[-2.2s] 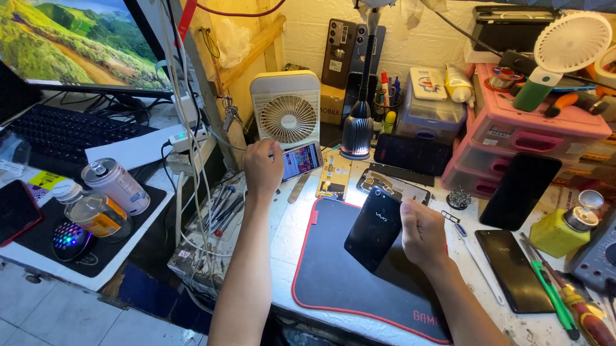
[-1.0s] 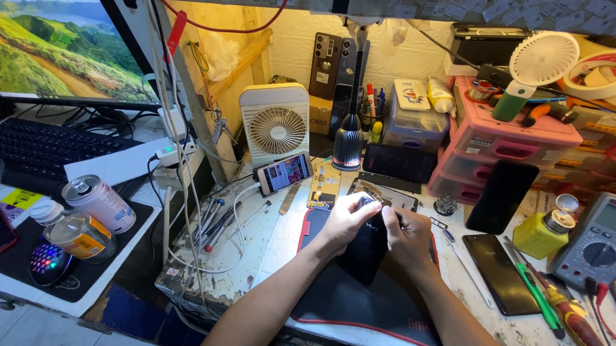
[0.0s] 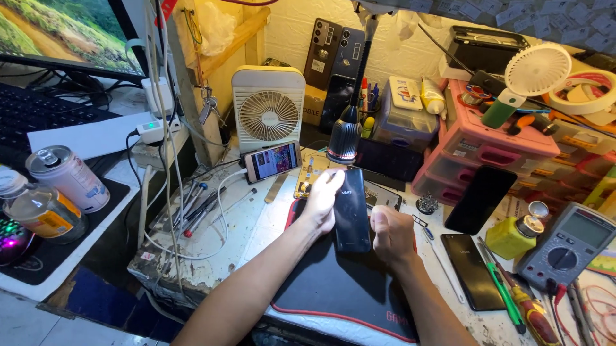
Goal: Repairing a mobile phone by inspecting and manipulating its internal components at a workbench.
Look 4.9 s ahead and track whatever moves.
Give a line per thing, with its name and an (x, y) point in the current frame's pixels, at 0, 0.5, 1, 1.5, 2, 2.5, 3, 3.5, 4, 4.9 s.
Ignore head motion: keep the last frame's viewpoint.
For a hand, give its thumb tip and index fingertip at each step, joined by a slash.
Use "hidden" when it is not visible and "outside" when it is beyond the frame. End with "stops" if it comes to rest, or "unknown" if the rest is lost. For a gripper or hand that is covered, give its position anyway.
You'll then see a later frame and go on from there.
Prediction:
black Vivo smartphone: (351, 210) (338, 193) (336, 209) (333, 205) (335, 211) (335, 212) (334, 216) (337, 215) (332, 211) (347, 219)
left hand: (340, 171)/(346, 168) (312, 171)/(316, 163) (340, 174)/(338, 181) (341, 173)/(344, 165) (336, 171)/(345, 164) (329, 171)/(346, 168) (330, 173)/(347, 168) (332, 176)/(350, 171) (326, 167)/(350, 167) (348, 178)/(351, 172)
right hand: (380, 211)/(377, 233) (341, 227)/(359, 242) (332, 237)/(352, 248) (334, 243)/(345, 253) (335, 233)/(339, 248) (336, 233)/(340, 247) (335, 231)/(339, 245) (335, 229)/(338, 244) (358, 211)/(347, 228) (367, 209)/(357, 188)

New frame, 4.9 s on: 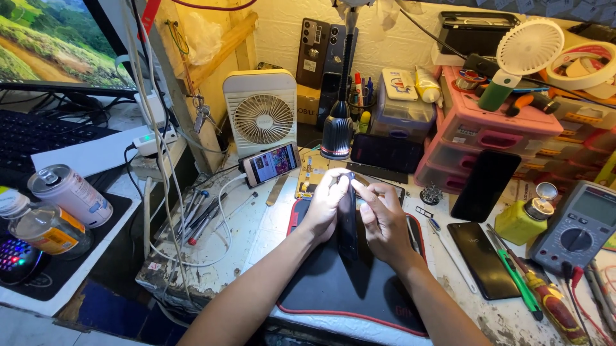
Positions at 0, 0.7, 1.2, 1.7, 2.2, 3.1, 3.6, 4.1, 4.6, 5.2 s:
black Vivo smartphone: (347, 217) (346, 197) (345, 198) (344, 198) (339, 200) stops
left hand: (345, 176)/(349, 170) (324, 170)/(329, 163) (321, 169)/(327, 161) (324, 168)/(330, 163) (321, 170)/(326, 165) (321, 172)/(325, 168) (319, 174)/(324, 169) stops
right hand: (366, 205)/(355, 185) (362, 202)/(365, 219) (362, 202)/(368, 227) (360, 202)/(366, 227) (353, 207)/(366, 229) (351, 206)/(364, 229) (351, 206)/(362, 230) (349, 210)/(362, 233) stops

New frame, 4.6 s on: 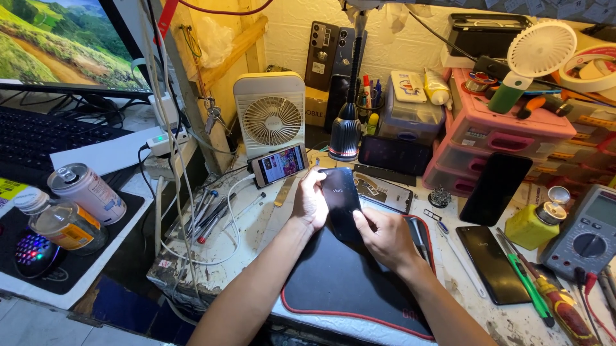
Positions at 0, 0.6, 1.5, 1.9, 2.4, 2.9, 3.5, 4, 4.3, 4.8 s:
left hand: (323, 176)/(329, 172) (324, 177)/(328, 174) (324, 174)/(327, 173) (322, 176)/(325, 172) (326, 176)/(330, 172) (330, 169)/(335, 166) (340, 175)/(344, 162) (338, 174)/(344, 161) (336, 173)/(344, 162) (326, 174)/(331, 162)

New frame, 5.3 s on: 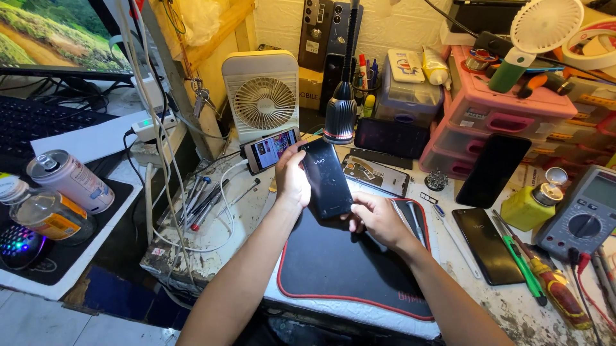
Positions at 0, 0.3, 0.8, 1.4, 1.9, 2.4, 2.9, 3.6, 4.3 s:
black Vivo smartphone: (326, 179) (327, 179) (328, 179) (329, 178) (330, 176) (320, 172) (316, 171) (324, 179) (325, 180)
left hand: (303, 154)/(305, 142) (305, 148)/(306, 139) (306, 149)/(309, 140) (308, 149)/(310, 139) (313, 149)/(338, 149) (288, 143)/(332, 142) (282, 147)/(317, 144) (328, 157)/(327, 155) (328, 156)/(327, 155)
right hand: (353, 207)/(337, 207) (353, 202)/(338, 202) (352, 202)/(338, 200) (347, 202)/(338, 205) (333, 215)/(330, 196) (353, 198)/(345, 191) (352, 195)/(343, 207) (348, 202)/(341, 211) (347, 205)/(343, 214)

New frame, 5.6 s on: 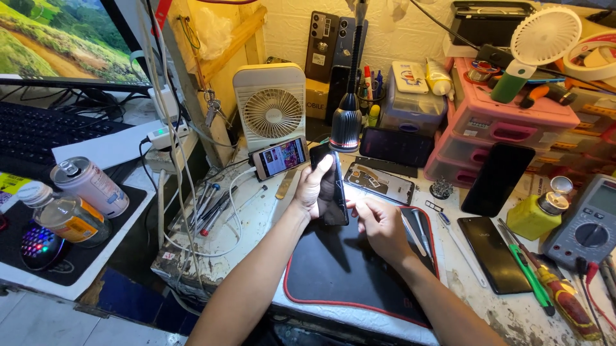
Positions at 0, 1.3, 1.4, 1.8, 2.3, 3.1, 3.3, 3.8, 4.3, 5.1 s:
black Vivo smartphone: (329, 185) (347, 193) (355, 193) (380, 185) (537, 186) (451, 176) (374, 191) (354, 194) (358, 201) (364, 202)
small SIM card tray: (434, 207) (434, 207) (434, 207) (434, 207) (434, 207) (434, 207) (434, 207) (419, 198) (401, 188) (374, 190)
left hand: (332, 161)/(334, 165) (346, 153)/(354, 169) (345, 166)/(353, 177) (372, 189)/(377, 158) (354, 181)/(356, 154) (366, 190)/(375, 178) (360, 185)/(370, 178) (354, 178)/(345, 159) (359, 187)/(368, 184) (365, 189)/(370, 193)
right hand: (358, 201)/(351, 216) (357, 198)/(366, 198) (351, 201)/(374, 174) (363, 207)/(396, 163) (494, 178)/(565, 181) (420, 185)/(473, 162) (364, 203)/(388, 167) (430, 206)/(429, 203) (401, 189)/(404, 185) (371, 191)/(376, 176)

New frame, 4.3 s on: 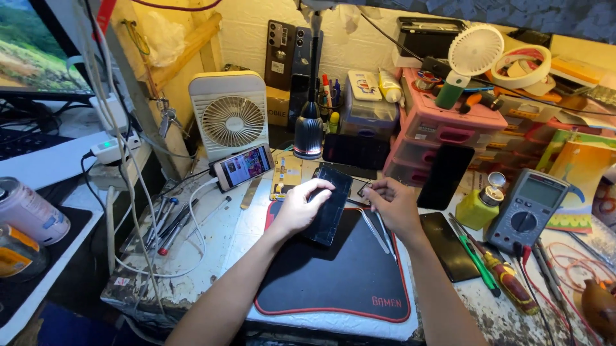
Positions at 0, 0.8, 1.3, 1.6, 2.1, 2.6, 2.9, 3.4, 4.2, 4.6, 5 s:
black Vivo smartphone: (326, 206) (332, 206) (363, 211) (355, 212) (354, 212) (356, 214) (354, 217) (355, 215) (364, 205) (361, 207) (376, 210)
small SIM card tray: (366, 190) (340, 193) (337, 191) (340, 195) (330, 193) (329, 197) (328, 199) (333, 194) hidden hidden hidden
left hand: (326, 192)/(335, 188) (332, 193)/(337, 196) (330, 195)/(332, 200) (336, 200)/(331, 207) (330, 200)/(322, 207) (331, 203)/(324, 210) (332, 203)/(328, 209) (331, 192)/(333, 197) (320, 183)/(323, 184) (322, 185)/(323, 193) (320, 191)/(325, 185)
right hand: (366, 191)/(368, 187) (338, 195)/(341, 180) (370, 185)/(361, 183) (360, 185)/(353, 181) (356, 186)/(349, 181) (357, 187)/(354, 182) (354, 188)/(352, 184) (356, 184)/(354, 182) (373, 180)/(373, 181) (368, 180)/(368, 180) (371, 182)/(360, 185)

